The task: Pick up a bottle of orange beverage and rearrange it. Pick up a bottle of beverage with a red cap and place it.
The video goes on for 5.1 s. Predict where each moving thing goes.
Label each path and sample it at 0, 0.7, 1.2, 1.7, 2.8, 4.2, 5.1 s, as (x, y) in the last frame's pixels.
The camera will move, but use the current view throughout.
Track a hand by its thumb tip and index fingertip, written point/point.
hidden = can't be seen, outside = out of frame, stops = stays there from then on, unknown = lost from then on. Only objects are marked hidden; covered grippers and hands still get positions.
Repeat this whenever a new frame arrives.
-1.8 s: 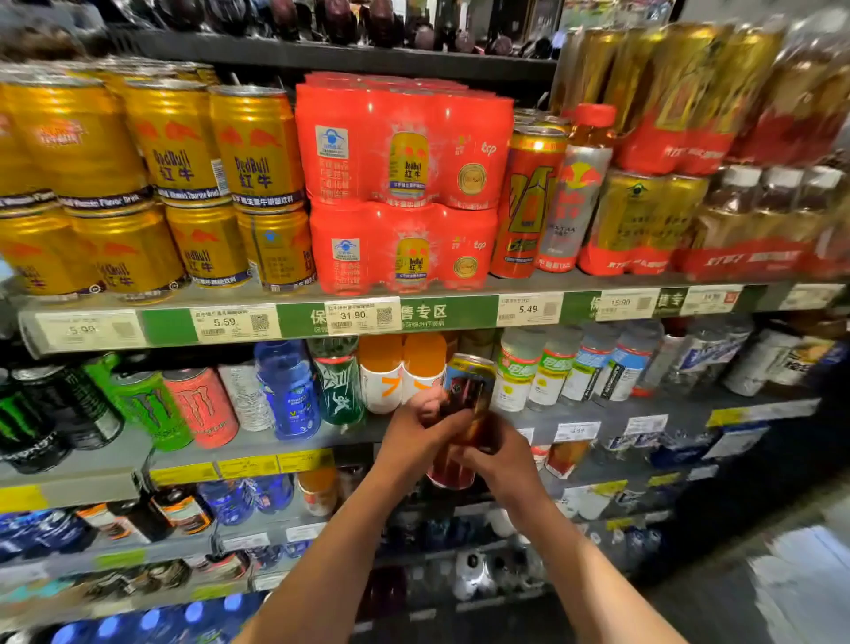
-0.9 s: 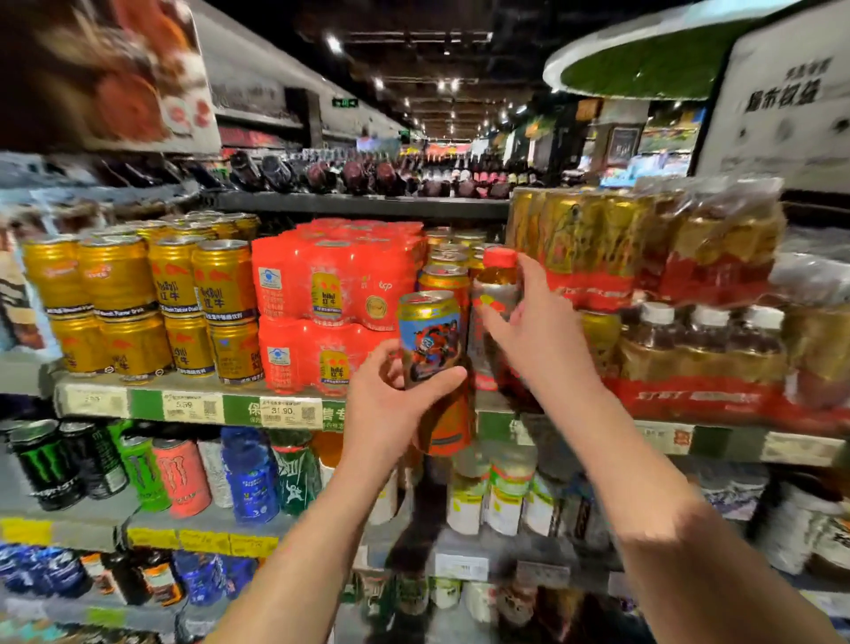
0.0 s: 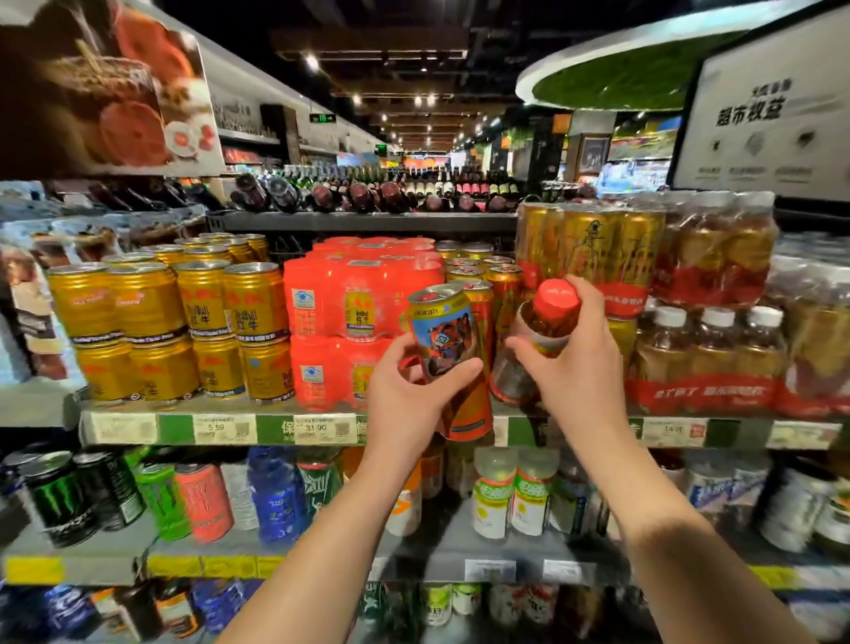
tall red can with blue cartoon panel: (452, 361) (518, 327) (520, 335) stops
silver Red Bull bottle with red cap: (534, 343) (682, 355) (681, 361) (674, 391) (694, 610) (673, 542) (678, 531)
clear water bottle with blue-pink label: (708, 489) (708, 489) (708, 489) (708, 489) (708, 489) (707, 484) (782, 500)
left hand: (474, 366)/(442, 344) (548, 335)/(493, 309) (559, 339)/(500, 323) (540, 355)/(497, 323) (739, 624)/(699, 585) (714, 539)/(679, 529) (716, 545)/(688, 536)
right hand: (507, 341)/(565, 279) (669, 361)/(770, 302) (687, 376)/(760, 305) (684, 404)/(748, 336) (712, 556)/(720, 528) (690, 491)/(733, 480) (757, 524)/(806, 517)

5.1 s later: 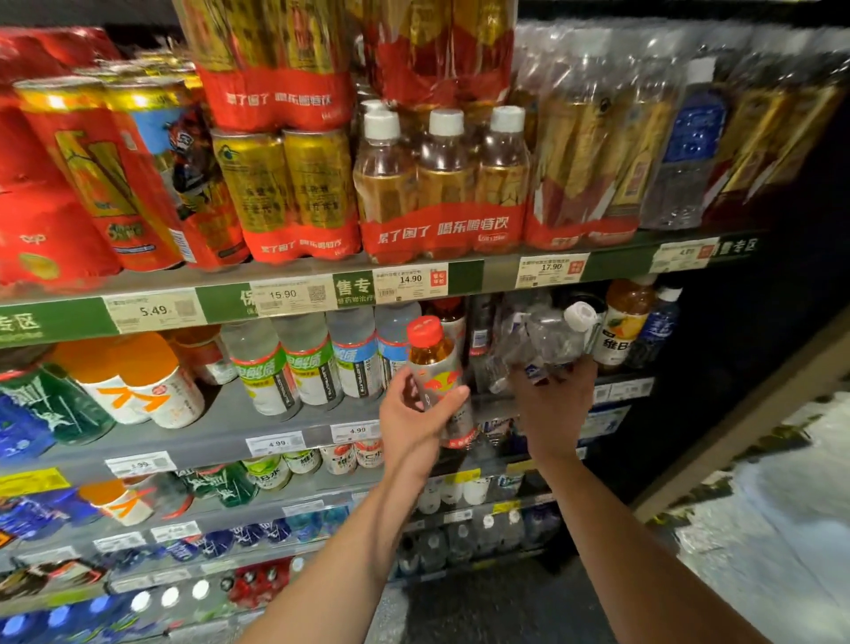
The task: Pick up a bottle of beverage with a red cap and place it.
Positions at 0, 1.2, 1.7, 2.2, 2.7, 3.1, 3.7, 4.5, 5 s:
silver Red Bull bottle with red cap: (440, 382) (482, 335) stops
clear water bottle with blue-pink label: (542, 339) (586, 366) (531, 371) (475, 381) (410, 410) (268, 483) outside (99, 469) (372, 437)
white Monster can: (575, 333) (575, 333) (575, 333) (574, 333) (496, 390) (372, 425) (181, 385) (202, 382) (202, 382)
left hand: (463, 392)/(439, 387) (542, 344)/(524, 359) (546, 368)/(512, 355) (486, 387)/(462, 359) (430, 407)/(390, 385) (287, 474)/(252, 464) outside (123, 470)/(95, 442) (387, 441)/(355, 417)
right hand: (509, 365)/(557, 352) (575, 388)/(586, 354) (581, 342)/(607, 327) (551, 340)/(576, 338) (473, 405)/(498, 390) (347, 463)/(368, 433) (154, 412)/(181, 389) (218, 410)/(248, 401) (465, 417)/(473, 412)

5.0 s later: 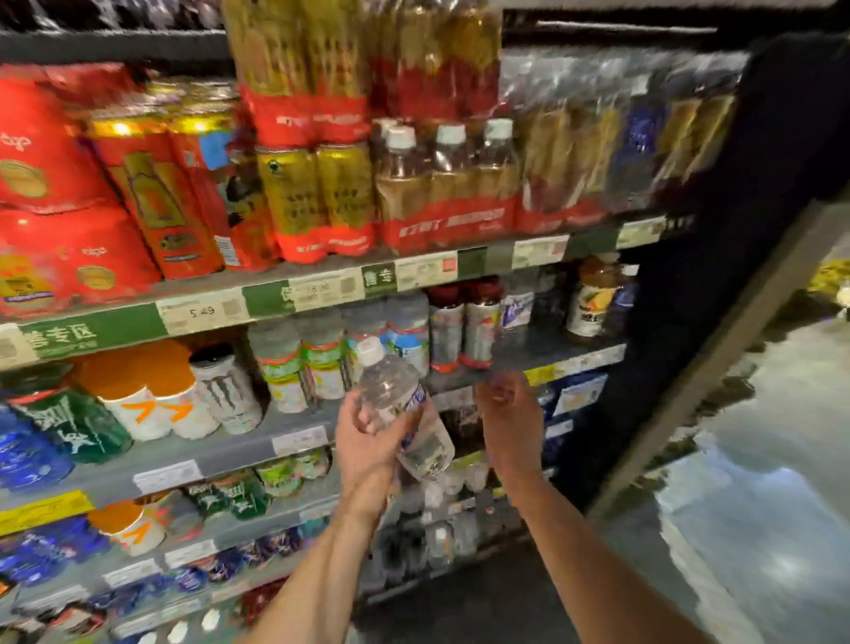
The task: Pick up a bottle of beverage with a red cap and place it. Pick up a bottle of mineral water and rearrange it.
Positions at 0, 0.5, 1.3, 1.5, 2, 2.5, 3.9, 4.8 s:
clear water bottle with blue-pink label: (404, 409) (494, 374) (516, 337) (533, 328) (540, 311) (530, 313) (518, 308) (518, 308)
second clear water bottle with blue-pink label: (517, 308) (517, 308) (536, 313) (557, 312) (564, 309) (561, 309) (550, 302) (550, 302)
orange vitamin drink bottle: (592, 296) (592, 296) (592, 296) (592, 296) (592, 296) (592, 296) (581, 301) (499, 412)
left hand: (417, 410)/(385, 395) (519, 377)/(482, 359) (535, 345)/(498, 323) (556, 324)/(506, 315) (564, 297)/(517, 292) (541, 311)/(518, 292) (556, 320)/(557, 341) (529, 416)/(484, 399)
right hand: (480, 384)/(486, 379) (516, 319)/(536, 310) (523, 334)/(542, 318) (542, 332)/(567, 309) (564, 337)/(582, 309) (568, 333)/(577, 309) (566, 321)/(592, 300) (496, 468)/(499, 431)

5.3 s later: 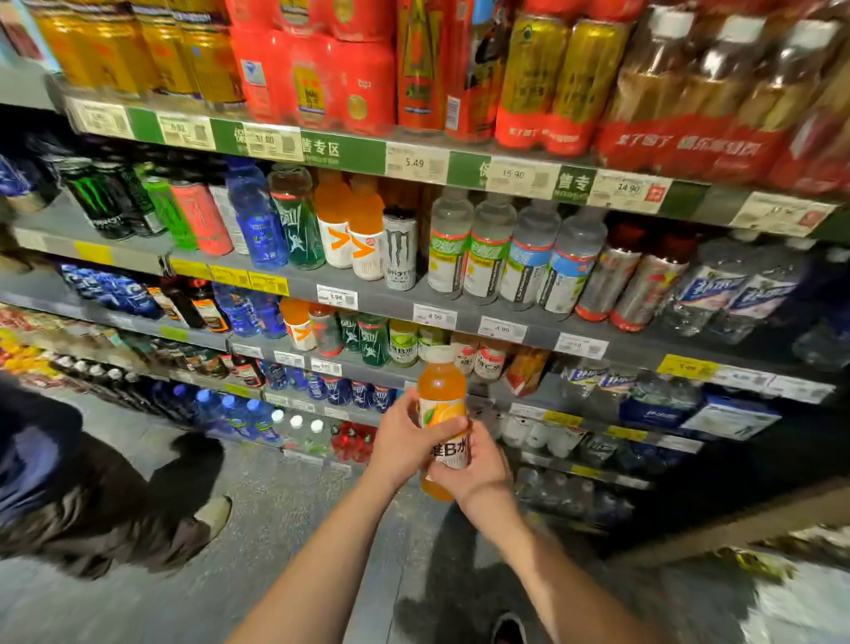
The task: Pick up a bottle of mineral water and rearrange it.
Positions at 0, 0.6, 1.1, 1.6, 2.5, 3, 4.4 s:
orange vitamin drink bottle: (442, 420) (455, 387) (477, 386) (501, 378) (523, 361) (524, 371) (524, 371)
amber energy drink bottle with gold-red label: (526, 369) (526, 369) (526, 365) (562, 387) (573, 400) (574, 396) outside
left hand: (465, 426)/(439, 407) (480, 399)/(453, 383) (493, 402)/(473, 379) (519, 389)/(500, 377) (544, 370)/(518, 366) (600, 425)/(571, 385) outside
right hand: (424, 467)/(444, 435) (509, 396)/(515, 404) (504, 374)/(536, 372) (533, 405)/(558, 407) (541, 423)/(558, 421) (542, 436)/(565, 433) outside

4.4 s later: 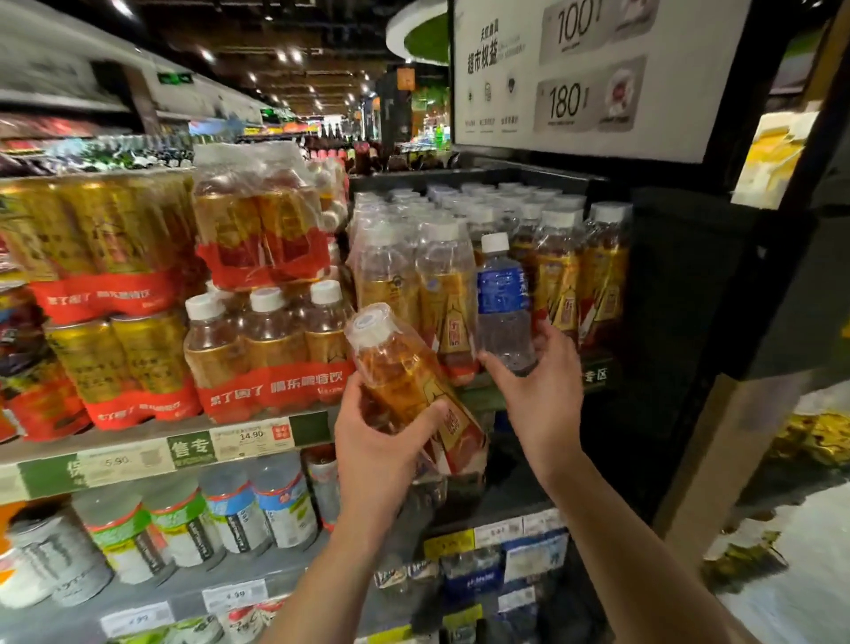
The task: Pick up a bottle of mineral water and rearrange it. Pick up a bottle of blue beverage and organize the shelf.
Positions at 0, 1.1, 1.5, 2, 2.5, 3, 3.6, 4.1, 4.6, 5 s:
amber energy drink bottle with gold-red label: (416, 392) (510, 279) (520, 279) (509, 281) (510, 290) (501, 289) stops
Pocari Sweat bottle with blue label: (505, 303) (635, 399) (624, 404) (597, 426) (580, 437) (561, 452) (532, 484) (519, 457) (512, 454) (508, 449)
left hand: (443, 403)/(396, 365) (558, 287)/(486, 255) (558, 279)/(494, 245) (540, 275)/(488, 238) (532, 302)/(489, 246) (517, 347)/(512, 347) (562, 515)/(525, 475) (542, 475)/(503, 445) (536, 476)/(505, 460) (519, 482)/(504, 476)
right hand: (481, 353)/(534, 324) (590, 458)/(627, 422) (604, 474)/(634, 424) (586, 498)/(607, 446) (569, 518)/(588, 462) (553, 513)/(566, 475) (524, 549)/(539, 505) (549, 479)/(575, 436) (543, 475)/(574, 434) (538, 480)/(565, 441)

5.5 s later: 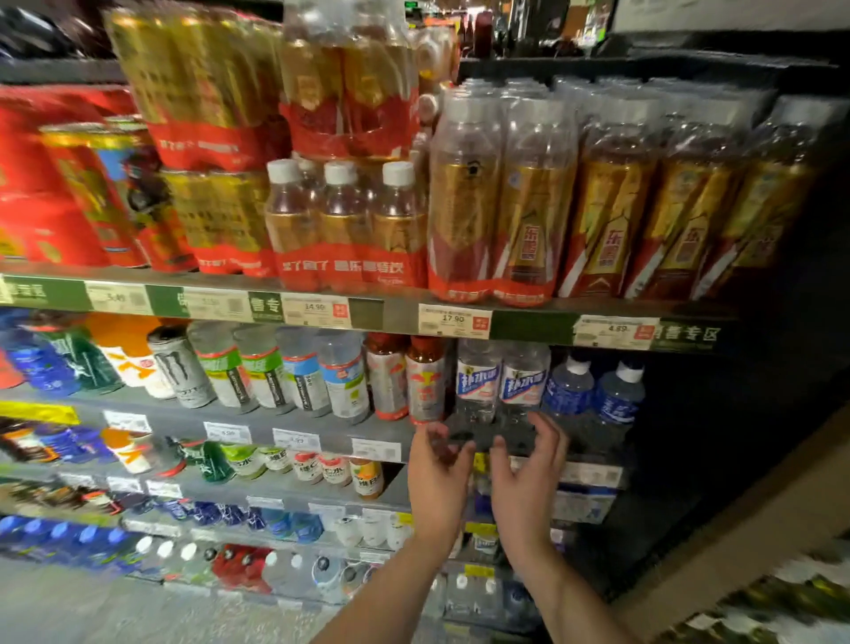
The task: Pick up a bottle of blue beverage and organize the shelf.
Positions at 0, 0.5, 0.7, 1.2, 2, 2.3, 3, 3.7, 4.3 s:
white Monster can: (182, 367) (182, 367) (182, 367) (182, 367) (158, 359) (54, 388) outside outside (36, 354)
blue drink bottle with blue cap: (40, 359) (40, 359) (40, 359) (40, 359) (40, 359) (40, 359) (46, 348) (32, 350) (73, 394)
left hand: (471, 441)/(453, 434) (268, 439)/(247, 432) (242, 426)/(222, 420) (139, 389)/(126, 389) (77, 382)/(70, 383) (59, 404)/(62, 383) outside outside (55, 355)/(27, 346)
right hand: (496, 440)/(522, 420) (306, 445)/(323, 427) (266, 440)/(271, 423) (149, 394)/(193, 363) (124, 384)/(167, 365) (24, 417)/(83, 390) (5, 359)/(70, 351) outside/(33, 356) (18, 421)/(77, 396)

